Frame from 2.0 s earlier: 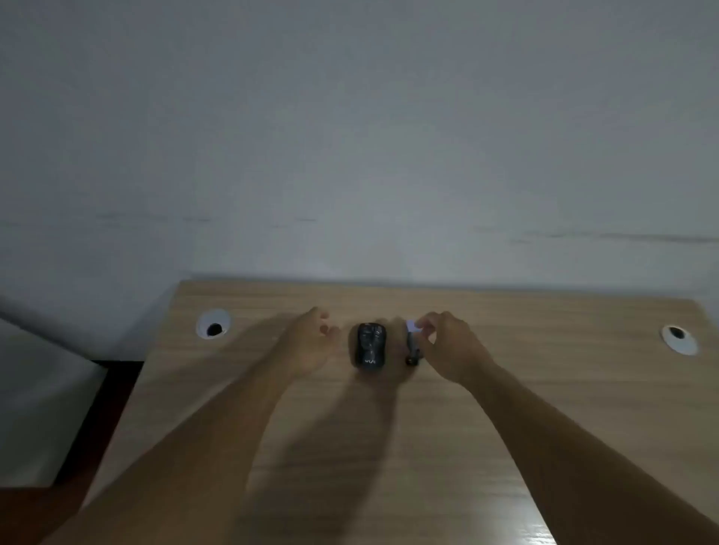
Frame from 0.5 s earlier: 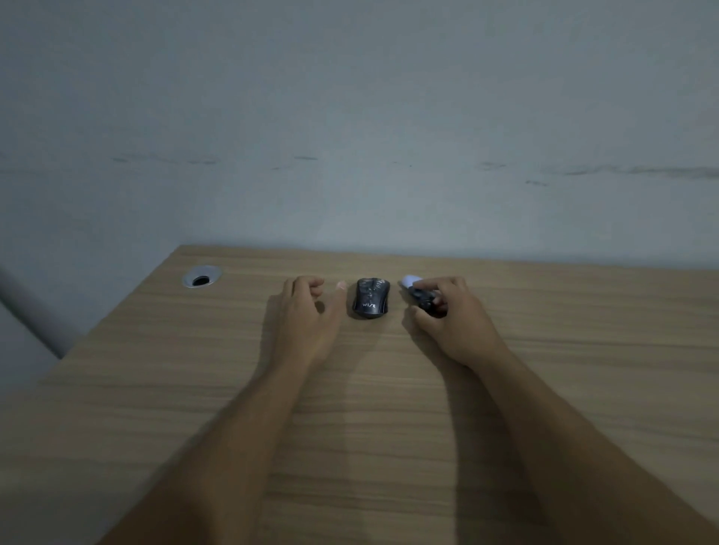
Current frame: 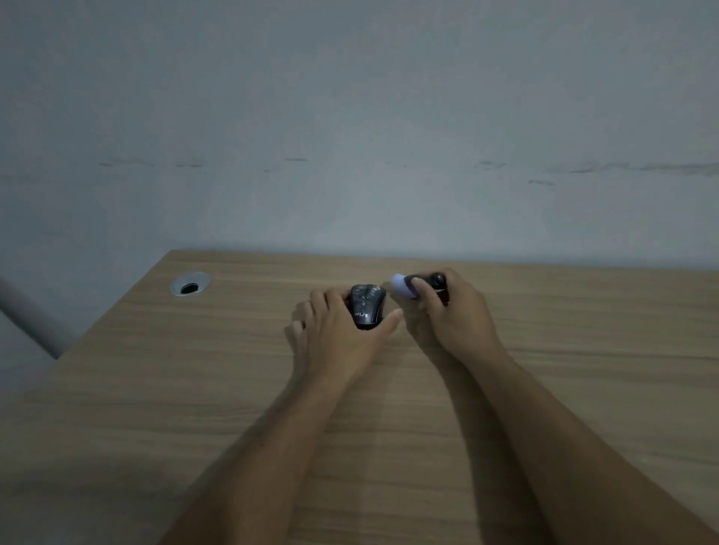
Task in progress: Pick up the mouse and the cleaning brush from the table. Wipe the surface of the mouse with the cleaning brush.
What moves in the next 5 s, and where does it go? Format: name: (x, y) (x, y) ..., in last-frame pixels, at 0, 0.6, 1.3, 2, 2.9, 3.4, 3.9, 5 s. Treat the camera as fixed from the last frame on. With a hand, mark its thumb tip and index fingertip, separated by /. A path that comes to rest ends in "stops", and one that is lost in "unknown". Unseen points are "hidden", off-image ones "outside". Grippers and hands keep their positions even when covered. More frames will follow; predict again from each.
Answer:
black computer mouse: (366, 306) (360, 289) (352, 284) (355, 282) (362, 282) stops
black-handled cleaning brush with lavender bristles: (418, 287) (412, 266) (400, 268) (404, 272) (416, 269) (411, 264) (398, 265) (392, 259)
left hand: (400, 310)/(353, 299) (379, 298)/(361, 276) (371, 292)/(347, 272) (373, 295)/(356, 267) (379, 295)/(362, 262) (374, 291)/(362, 263) (374, 295)/(361, 262) (369, 295)/(356, 258)
right hand: (419, 281)/(420, 283) (428, 249)/(422, 273) (413, 256)/(413, 265) (413, 257)/(415, 267) (422, 255)/(424, 265) (420, 251)/(421, 259) (409, 255)/(409, 259) (400, 255)/(400, 255)

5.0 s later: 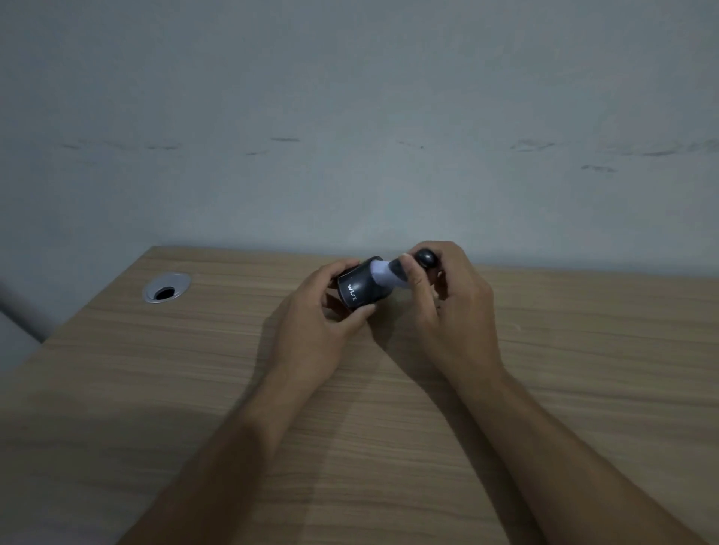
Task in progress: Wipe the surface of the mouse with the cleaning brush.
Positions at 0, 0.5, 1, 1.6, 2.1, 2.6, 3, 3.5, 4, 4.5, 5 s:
black computer mouse: (363, 283) (364, 282) (354, 286) (348, 279) (354, 277) (360, 275) (369, 276) (359, 285) (363, 277) (365, 289) (366, 284)
black-handled cleaning brush with lavender bristles: (402, 266) (409, 256) (388, 271) (406, 276) (420, 275) (423, 266) (414, 261) (373, 272) (385, 273) (405, 270) (428, 271)
left hand: (373, 308)/(358, 261) (365, 311)/(358, 260) (360, 310)/(353, 265) (362, 298)/(345, 260) (356, 298)/(348, 259) (355, 297)/(350, 257) (380, 297)/(356, 253) (364, 303)/(359, 269) (353, 303)/(358, 250) (348, 303)/(364, 262) (356, 310)/(364, 256)
right hand: (413, 261)/(414, 260) (425, 248)/(426, 255) (407, 264)/(407, 266) (417, 266)/(420, 273) (432, 262)/(432, 271) (438, 256)/(435, 261) (429, 260)/(429, 251) (389, 276)/(389, 264) (398, 273)/(399, 263) (415, 262)/(416, 261) (439, 260)/(436, 263)

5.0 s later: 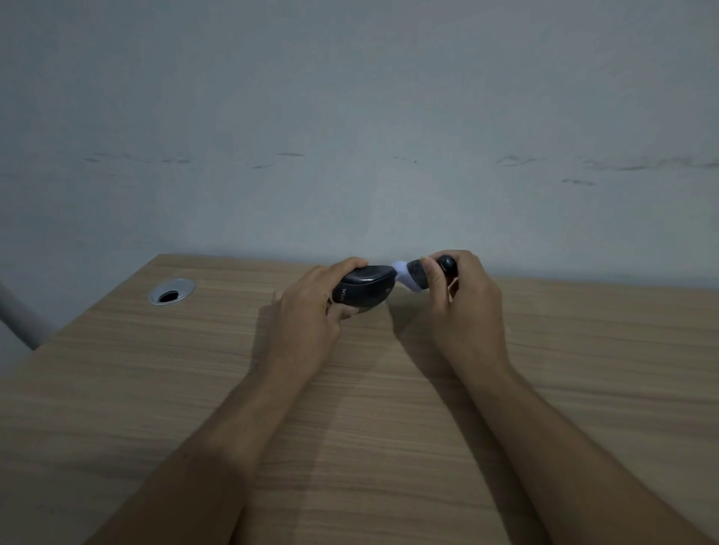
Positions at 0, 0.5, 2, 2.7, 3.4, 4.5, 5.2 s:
black computer mouse: (364, 285) (363, 284) (359, 271) (361, 276) (357, 270) (350, 279) (346, 269)
black-handled cleaning brush with lavender bristles: (422, 272) (415, 262) (422, 266) (414, 270) (401, 291) (374, 263) (398, 274)
left hand: (354, 311)/(362, 258) (358, 309)/(358, 255) (365, 291)/(353, 262) (363, 303)/(349, 258) (362, 298)/(344, 259) (345, 309)/(346, 257) (361, 290)/(338, 263)
right hand: (432, 261)/(430, 265) (431, 257)/(428, 262) (437, 256)/(434, 267) (426, 259)/(425, 269) (414, 275)/(414, 289) (386, 274)/(390, 255) (411, 268)/(407, 269)

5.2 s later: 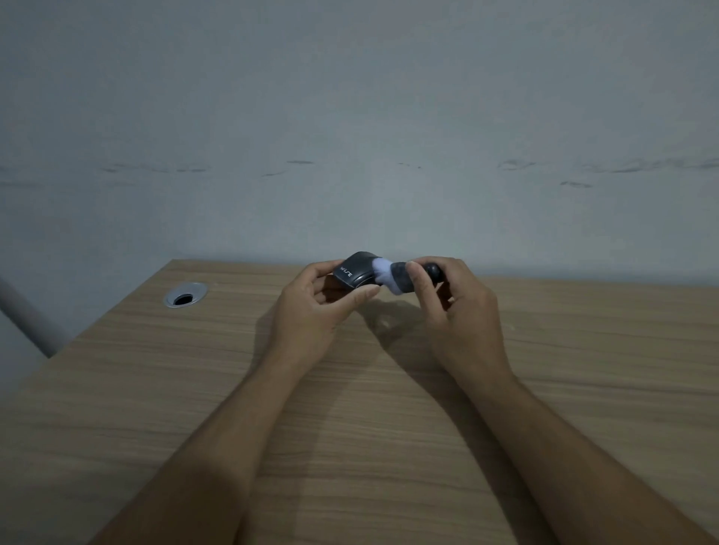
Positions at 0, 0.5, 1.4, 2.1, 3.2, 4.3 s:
black computer mouse: (356, 271) (360, 278) (378, 285) (369, 287) (351, 276) (359, 265)
black-handled cleaning brush with lavender bristles: (407, 275) (411, 275) (426, 267) (420, 275) (402, 278) (383, 286)
left hand: (371, 291)/(348, 265) (372, 288)/(359, 271) (367, 312)/(380, 261) (350, 307)/(374, 261) (366, 273)/(346, 280) (342, 255)/(363, 292)
right hand: (418, 269)/(415, 270) (428, 264)/(422, 270) (440, 257)/(434, 264) (433, 261)/(428, 273) (415, 269)/(408, 277) (397, 284)/(391, 283)

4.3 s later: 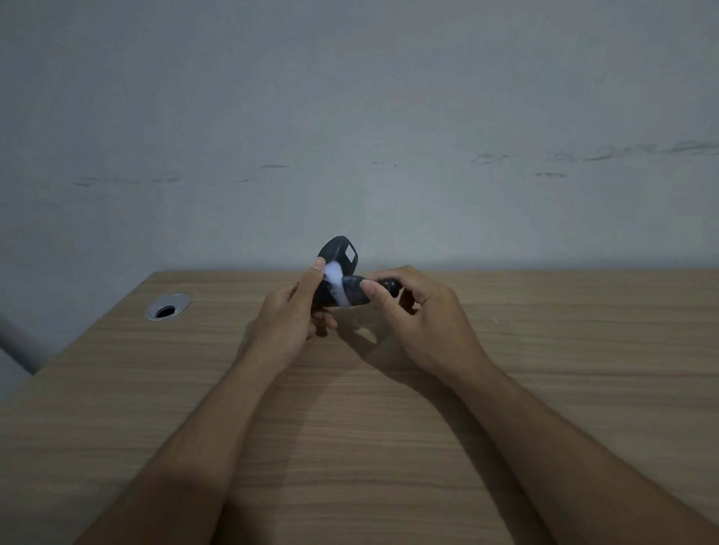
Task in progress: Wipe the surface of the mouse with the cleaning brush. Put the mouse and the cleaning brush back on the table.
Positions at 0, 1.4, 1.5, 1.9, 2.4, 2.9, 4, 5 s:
black computer mouse: (336, 267) (360, 285) (362, 286) (346, 279) (349, 283) (344, 282) (345, 286) (345, 276)
black-handled cleaning brush with lavender bristles: (359, 288) (405, 260) (405, 260) (398, 280) (388, 283) (383, 284) (393, 280) (395, 273)
left hand: (318, 259)/(341, 295) (361, 311)/(344, 268) (363, 313)/(348, 268) (356, 304)/(337, 262) (356, 308)/(341, 263) (351, 307)/(342, 261) (347, 310)/(346, 263) (354, 297)/(330, 262)
right hand: (373, 285)/(368, 284) (421, 252)/(409, 258) (421, 251)/(410, 256) (407, 264)/(403, 278) (400, 268)/(393, 277) (392, 275)/(391, 284) (399, 268)/(402, 283) (405, 268)/(399, 274)

